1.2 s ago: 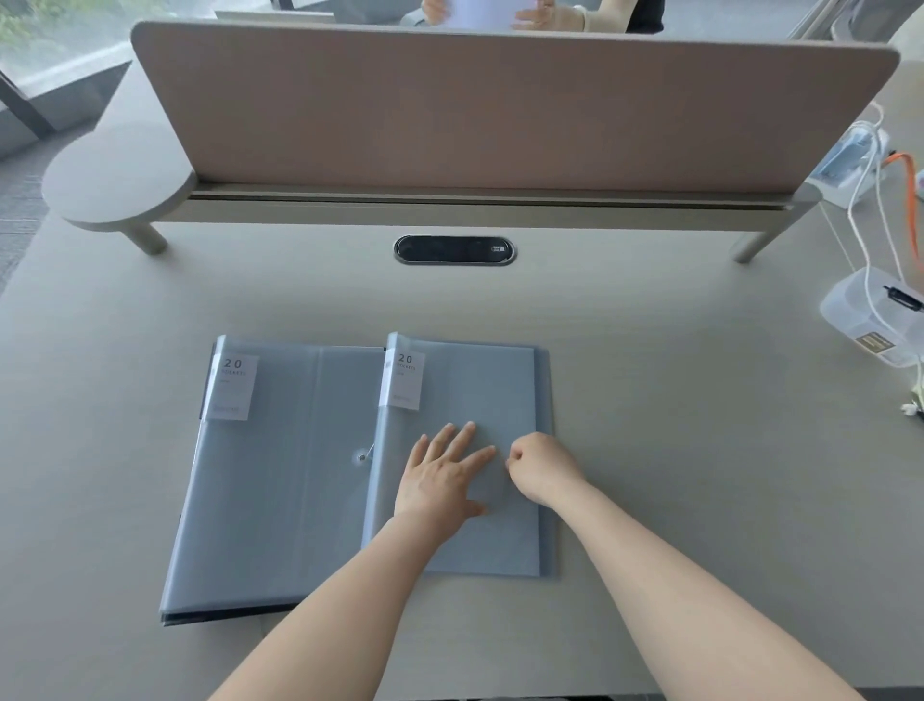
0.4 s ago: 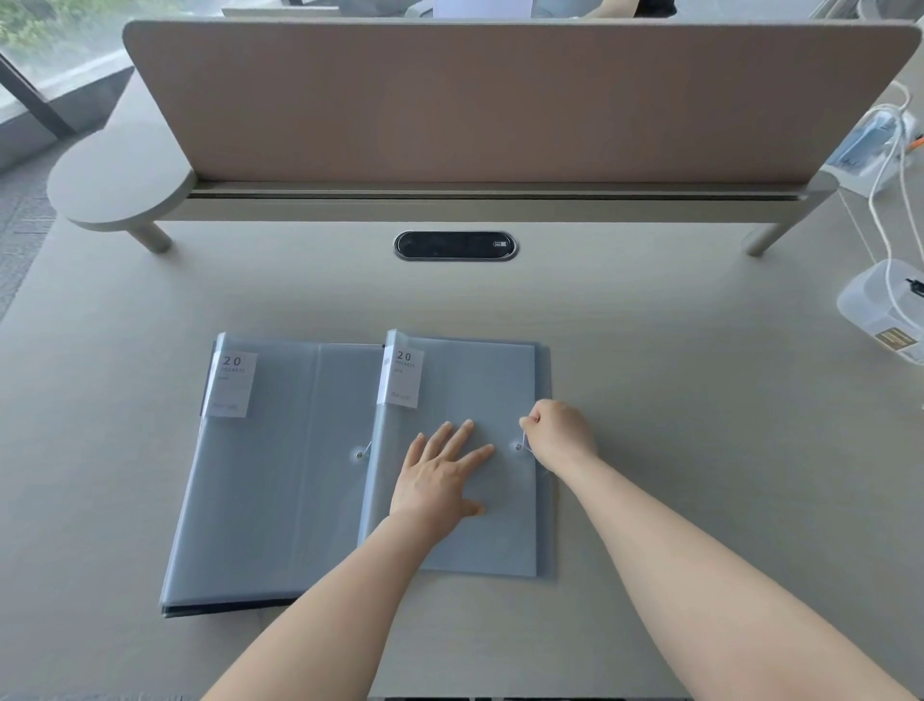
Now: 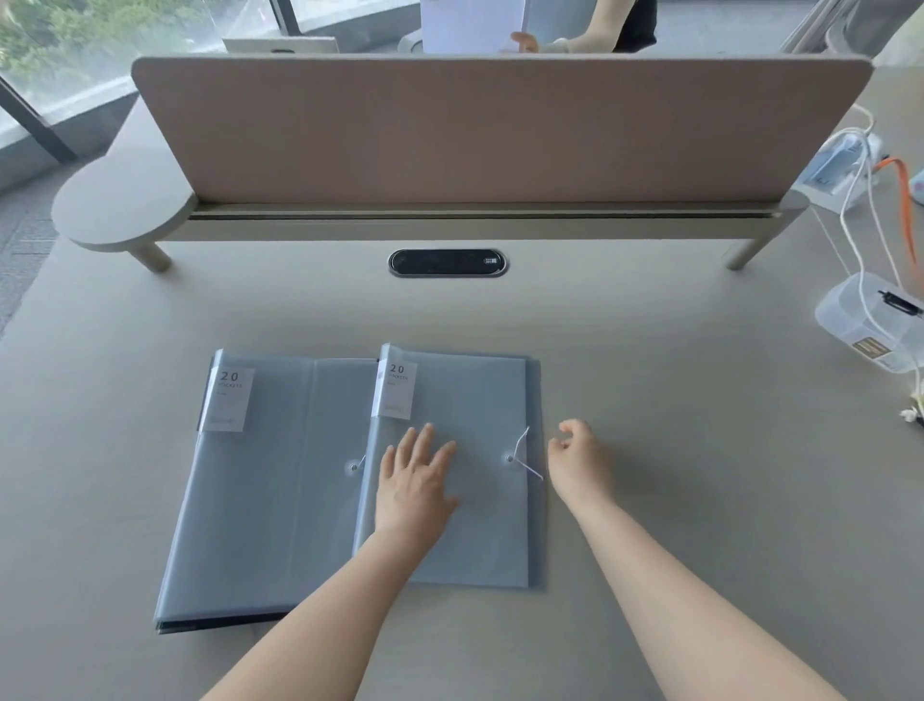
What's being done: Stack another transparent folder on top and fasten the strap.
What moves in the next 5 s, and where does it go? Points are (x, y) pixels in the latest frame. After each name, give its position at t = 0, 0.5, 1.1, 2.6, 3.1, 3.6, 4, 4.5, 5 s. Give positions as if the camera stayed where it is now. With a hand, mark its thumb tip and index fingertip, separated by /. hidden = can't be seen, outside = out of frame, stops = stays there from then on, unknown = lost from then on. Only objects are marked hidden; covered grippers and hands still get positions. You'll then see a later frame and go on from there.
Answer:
transparent folder with white strap: (452, 468) (460, 473) (497, 496) (286, 488) (285, 486) (302, 485) (390, 476) (470, 476) (469, 477)
stack of transparent and black folders: (274, 487) (274, 487) (274, 487) (274, 487) (281, 498) (298, 497) (386, 487) (466, 487) (465, 488)
left hand: (455, 491)/(450, 435) (397, 469)/(371, 450) (421, 487)/(406, 500) (202, 469)/(196, 470) (209, 462)/(215, 470) (224, 462)/(228, 464) (318, 447)/(306, 447) (398, 444)/(373, 440) (400, 445)/(377, 443)
right hand: (559, 442)/(559, 430) (560, 477)/(556, 481) (578, 484)/(593, 484) (392, 474)/(385, 480) (401, 478)/(394, 479) (416, 477)/(408, 480) (495, 479)/(487, 478) (567, 478)/(561, 480) (571, 487)/(557, 483)

